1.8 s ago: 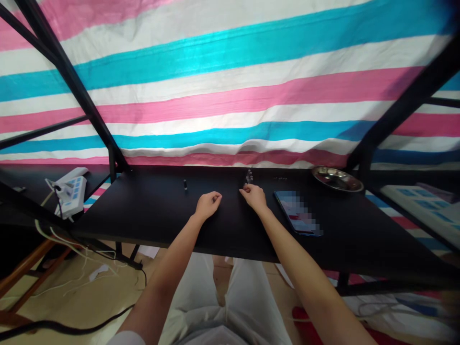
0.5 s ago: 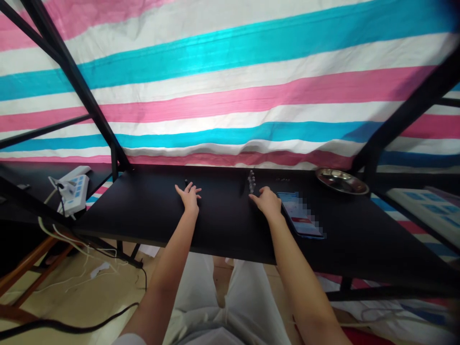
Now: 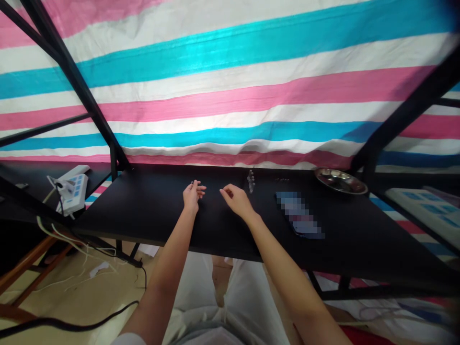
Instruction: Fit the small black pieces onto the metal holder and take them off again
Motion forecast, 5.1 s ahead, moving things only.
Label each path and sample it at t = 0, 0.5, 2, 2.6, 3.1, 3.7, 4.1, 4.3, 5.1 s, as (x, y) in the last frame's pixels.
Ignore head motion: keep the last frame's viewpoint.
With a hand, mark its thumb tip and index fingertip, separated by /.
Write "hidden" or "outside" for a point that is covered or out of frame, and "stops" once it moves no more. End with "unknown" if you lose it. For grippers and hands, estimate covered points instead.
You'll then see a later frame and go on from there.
small black cap: (192, 183) (217, 191) (217, 192) (213, 189) (206, 186) hidden hidden hidden (243, 192)
small silvery holder: (207, 190) (222, 192) (225, 192) (221, 195) (224, 190) (254, 194) stops
left hand: (198, 179)/(201, 181) (222, 193)/(220, 190) (219, 189)/(217, 194) (217, 187)/(216, 190) (212, 186)/(210, 185) (246, 196)/(244, 194) (243, 196)/(240, 196) (243, 198)/(238, 192) (242, 193)/(241, 191)
right hand: (222, 191)/(223, 195) (230, 188)/(228, 186) (230, 189)/(230, 188) (222, 196)/(219, 195) (228, 195)/(225, 193) (256, 195)/(256, 196) stops

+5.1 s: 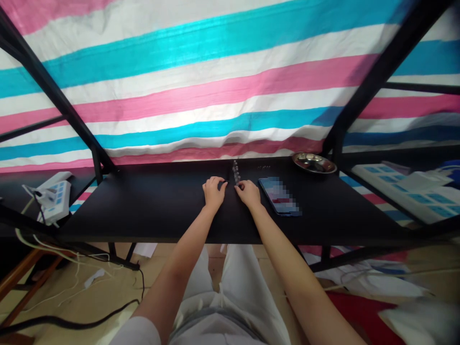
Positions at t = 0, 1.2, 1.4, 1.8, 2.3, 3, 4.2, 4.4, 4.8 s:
small black cap: (226, 182) (228, 182) (228, 183) (228, 183) (228, 183) (175, 174) (171, 176) stops
small silvery holder: (236, 184) (234, 185) (233, 185) (232, 185) (231, 186) (176, 179) (173, 182) stops
left hand: (225, 183)/(225, 182) (229, 184)/(230, 181) (230, 185)/(229, 182) (230, 185)/(228, 184) (229, 186)/(228, 184) (178, 177)/(177, 177) (204, 184)/(204, 178) (224, 190)/(229, 176) (223, 183)/(224, 182)
right hand: (237, 186)/(237, 185) (234, 186)/(234, 187) (233, 186)/(233, 188) (232, 187)/(233, 190) (231, 187)/(232, 190) (229, 182)/(225, 178) (237, 183)/(239, 182) stops

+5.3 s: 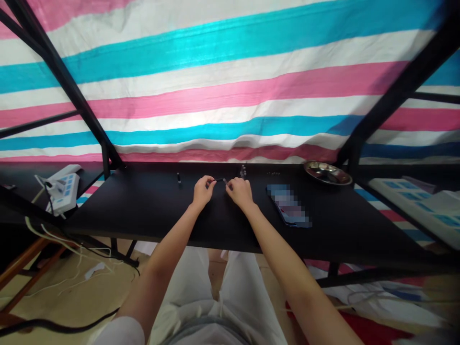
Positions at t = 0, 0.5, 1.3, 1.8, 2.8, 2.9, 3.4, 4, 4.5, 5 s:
small black cap: (216, 180) (216, 181) (218, 186) (213, 182) (184, 177) stops
small silvery holder: (225, 181) (224, 183) (221, 187) (217, 187) (184, 182) stops
left hand: (214, 182)/(214, 181) (213, 183)/(214, 182) (221, 188)/(219, 185) (221, 188)/(218, 190) (186, 180)/(185, 180) (186, 180)/(185, 180) (187, 181)/(185, 181) (233, 190)/(237, 177) (232, 181)/(233, 180) (213, 182)/(212, 181)
right hand: (228, 185)/(229, 187) (226, 187)/(227, 189) (222, 189)/(224, 191) (221, 189)/(222, 189) (222, 191)/(217, 187) (222, 190)/(218, 186) (245, 183)/(246, 183) (240, 185)/(244, 184) (242, 182)/(244, 182) (239, 184)/(239, 185)

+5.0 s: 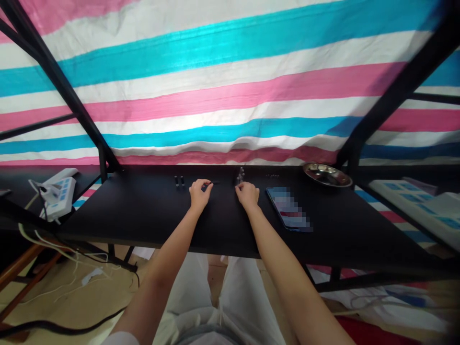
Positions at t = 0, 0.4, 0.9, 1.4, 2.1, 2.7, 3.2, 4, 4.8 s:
small black cap: (211, 183) (216, 183) (218, 184) (221, 186) (218, 184) (216, 183) (194, 181) (188, 179) (188, 178)
small silvery holder: (239, 183) (225, 184) (225, 186) (224, 188) (221, 189) (217, 188) (194, 185) (188, 183) (188, 184)
left hand: (211, 185)/(210, 183) (214, 185)/(213, 183) (219, 188)/(221, 179) (220, 189)/(221, 185) (221, 190)/(219, 189) (219, 189)/(217, 187) (196, 185)/(195, 184) (190, 183)/(188, 182) (190, 184)/(189, 184)
right hand: (237, 186)/(237, 188) (226, 189)/(227, 190) (227, 190)/(228, 192) (225, 191)/(226, 192) (223, 190)/(223, 192) (219, 195)/(218, 189) (221, 195)/(217, 187) (222, 193)/(218, 189) (227, 189)/(224, 185)

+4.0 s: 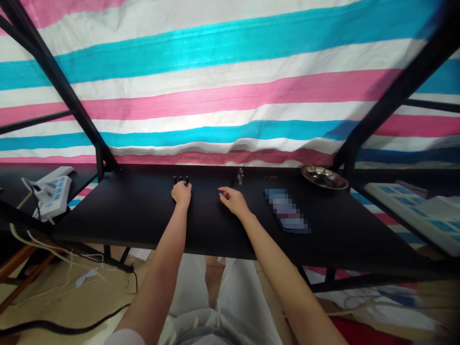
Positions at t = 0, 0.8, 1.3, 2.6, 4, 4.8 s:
small silvery holder: hidden hidden (239, 179) (239, 179) (225, 184) (222, 189)
left hand: (189, 183)/(186, 183) (189, 185)/(188, 185) (217, 189)/(219, 184) (212, 190)/(211, 189) (212, 184)/(210, 184) (220, 189)/(216, 186)
right hand: (221, 194)/(217, 190) (227, 190)/(224, 186) (241, 190)/(241, 184) (234, 189)/(236, 182) (230, 183)/(231, 185) (224, 186)/(224, 189)

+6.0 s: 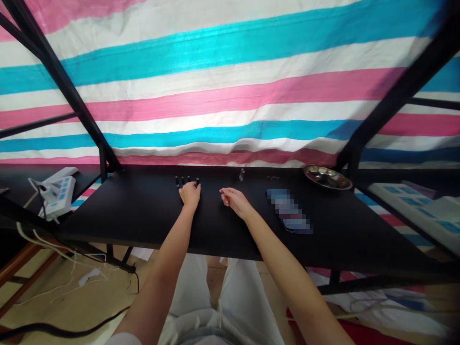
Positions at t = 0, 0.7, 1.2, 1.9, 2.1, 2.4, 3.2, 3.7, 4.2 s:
small silvery holder: hidden hidden hidden (241, 177) (241, 177) (241, 177) (241, 177) (237, 178) (227, 180)
left hand: (200, 185)/(199, 185) (196, 183)/(195, 184) (197, 185)/(194, 186) (232, 185)/(234, 170) (232, 185)/(237, 168) (233, 179)/(235, 177) (216, 187)/(216, 186) (215, 187)/(215, 186) (213, 186)/(213, 184)
right hand: (222, 188)/(221, 192) (223, 188)/(222, 192) (235, 186)/(234, 187) (233, 188)/(239, 181) unknown

